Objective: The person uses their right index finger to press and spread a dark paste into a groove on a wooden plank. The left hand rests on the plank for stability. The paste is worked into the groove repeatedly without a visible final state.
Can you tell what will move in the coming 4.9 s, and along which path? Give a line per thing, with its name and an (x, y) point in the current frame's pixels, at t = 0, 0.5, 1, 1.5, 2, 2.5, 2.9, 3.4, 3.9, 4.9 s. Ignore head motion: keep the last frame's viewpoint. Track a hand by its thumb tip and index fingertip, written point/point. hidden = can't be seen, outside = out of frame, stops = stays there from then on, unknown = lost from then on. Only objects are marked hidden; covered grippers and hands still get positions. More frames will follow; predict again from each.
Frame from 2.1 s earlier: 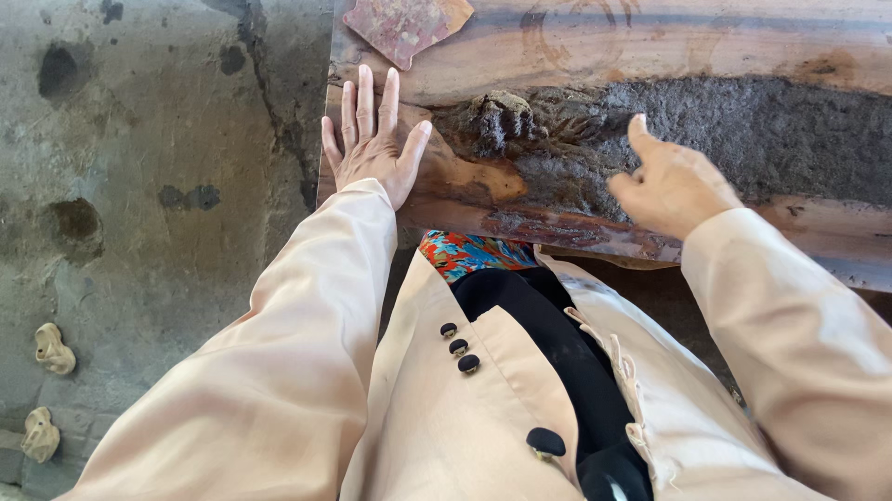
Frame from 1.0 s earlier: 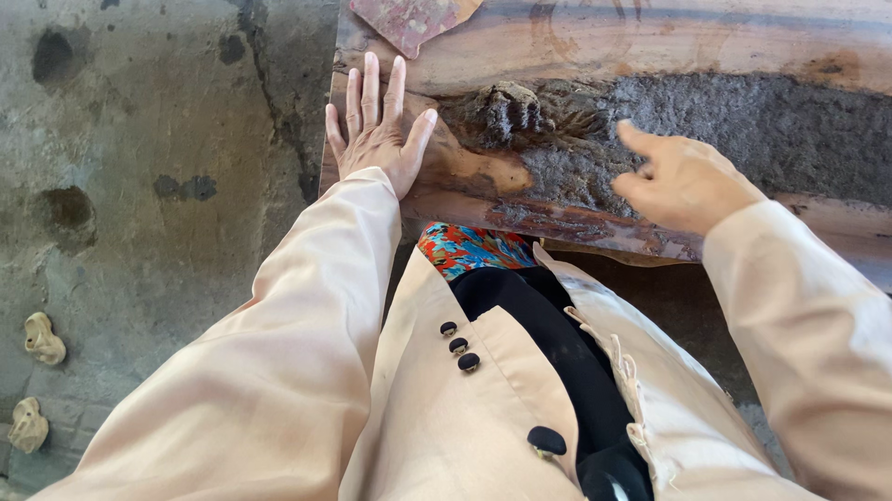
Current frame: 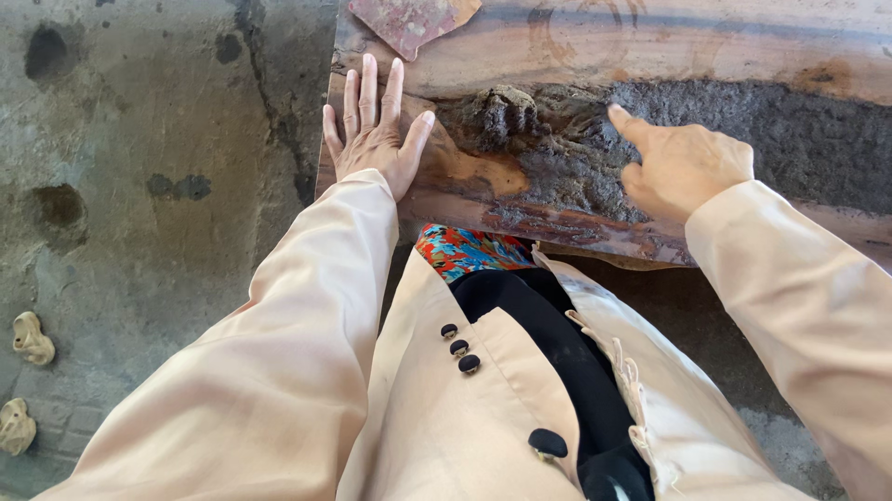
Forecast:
right hand: (636, 166)/(615, 106) (629, 178)/(603, 120) (627, 192)/(630, 132) (610, 205)/(602, 157) (611, 195)/(598, 141) (625, 201)/(611, 137) (620, 181)/(600, 119) (627, 179)/(611, 121) (638, 180)/(615, 125) (623, 200)/(621, 137)

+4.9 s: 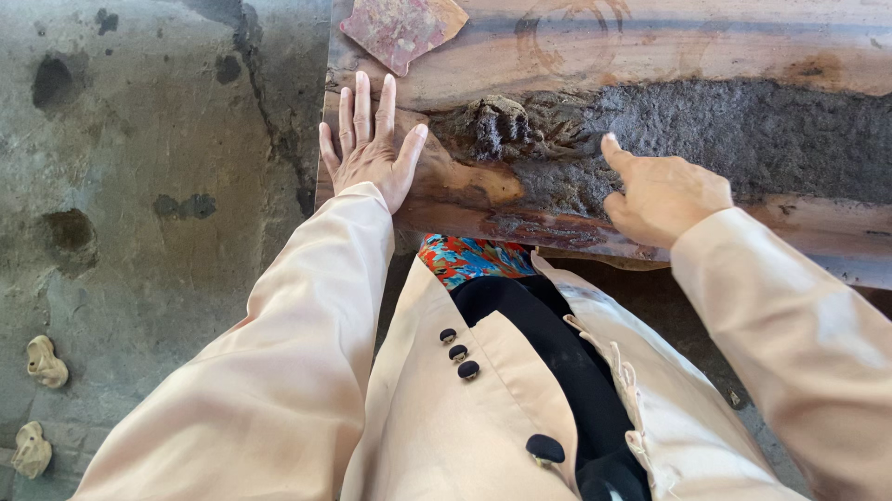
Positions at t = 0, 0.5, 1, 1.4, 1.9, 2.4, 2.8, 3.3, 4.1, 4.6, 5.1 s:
right hand: (620, 201)/(615, 138) (614, 189)/(602, 133) (605, 210)/(632, 138) (599, 204)/(610, 136) (612, 226)/(615, 158) (632, 237)/(629, 170) (623, 230)/(640, 155) (635, 238)/(640, 166) (611, 205)/(630, 143) (630, 199)/(628, 151) (633, 179)/(641, 117)

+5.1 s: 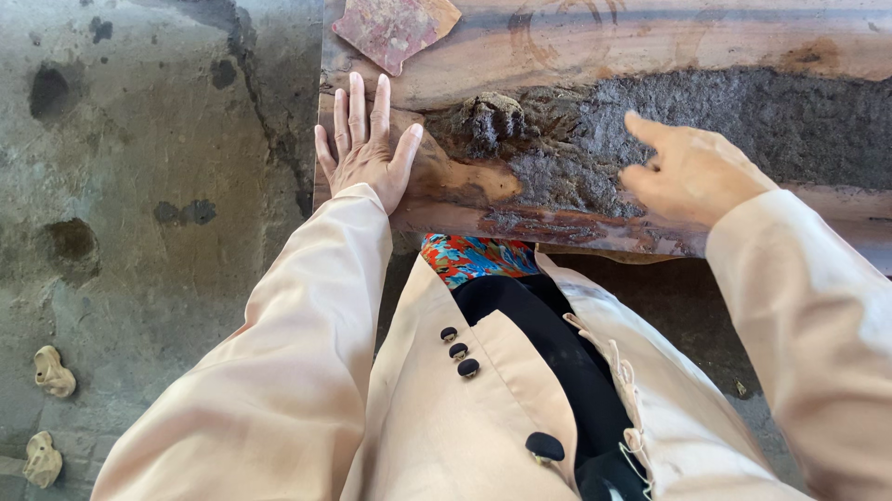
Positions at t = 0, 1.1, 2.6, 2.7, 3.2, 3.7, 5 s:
dark paste lump: (525, 125) (524, 125) (525, 127) (526, 127) (525, 126) (526, 123) (506, 126)
right hand: (633, 172)/(639, 110) (585, 161)/(592, 96) (629, 135)/(625, 80) (623, 138)/(634, 77) (618, 146)/(637, 76) (659, 127)/(640, 65) (536, 155)/(513, 80)

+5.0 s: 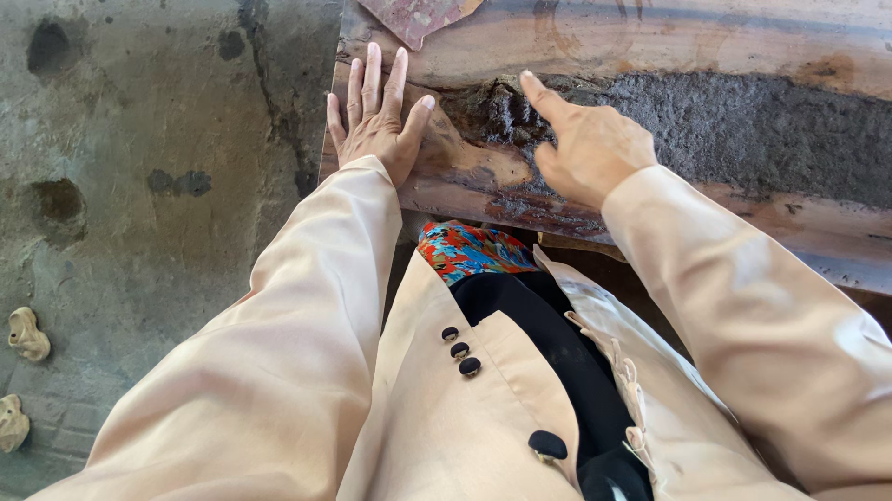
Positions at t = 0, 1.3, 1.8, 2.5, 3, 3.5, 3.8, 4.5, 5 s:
right hand: (546, 149)/(530, 71) (593, 192)/(602, 125) (595, 191)/(585, 150) (605, 192)/(586, 143) (611, 182)/(601, 128) (598, 175)/(605, 121) (582, 176)/(587, 109) (571, 180)/(588, 113) (579, 191)/(572, 138)

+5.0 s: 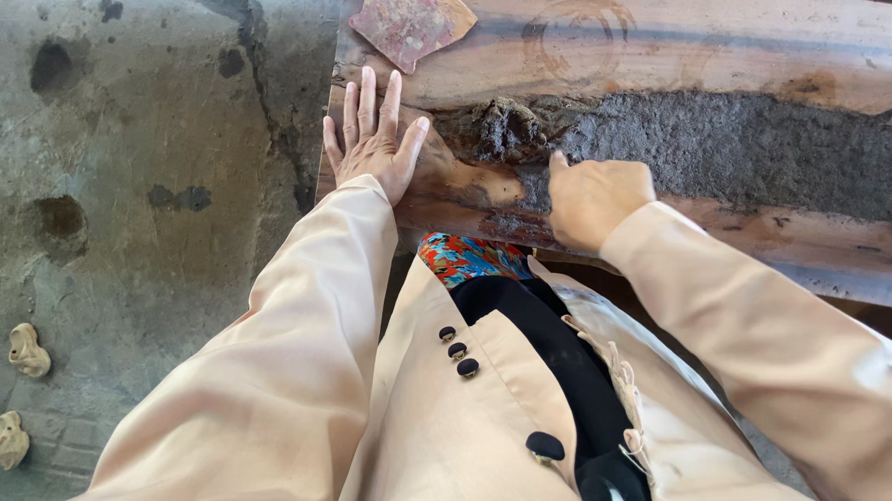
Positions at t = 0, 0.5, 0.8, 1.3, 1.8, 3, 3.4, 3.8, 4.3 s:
left hand: (424, 125)/(393, 74) (423, 125)/(394, 73) (420, 124)/(391, 72) (421, 123)/(390, 71) (427, 125)/(395, 71) (430, 143)/(411, 77) (430, 142)/(418, 71) (434, 149)/(417, 76) (393, 93)/(343, 41)
right hand: (573, 204)/(565, 151) (568, 214)/(562, 148) (566, 221)/(559, 163) (563, 224)/(560, 159) (560, 217)/(554, 168) (545, 229)/(586, 176) (544, 209)/(592, 163) (532, 183)/(558, 120) (535, 188)/(543, 147)

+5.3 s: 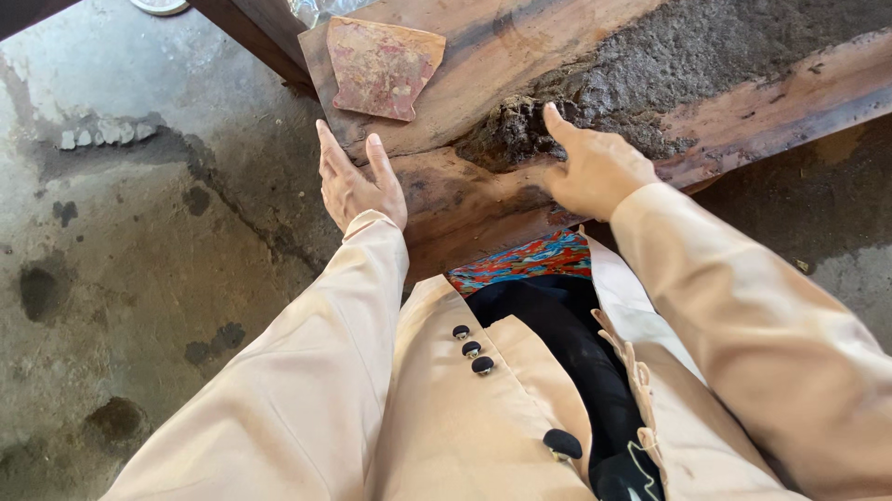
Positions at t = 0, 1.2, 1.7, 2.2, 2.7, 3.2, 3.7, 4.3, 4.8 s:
dark paste lump: (519, 129) (526, 128) (499, 141) (510, 137) (494, 138) stops
right hand: (550, 173)/(555, 110) (563, 150)/(559, 93) (519, 202)/(507, 147) (522, 188)/(521, 118) (540, 158)/(532, 102) (557, 187)/(541, 139) (554, 209)/(556, 141) (549, 168)/(563, 135) (559, 203)/(576, 121)

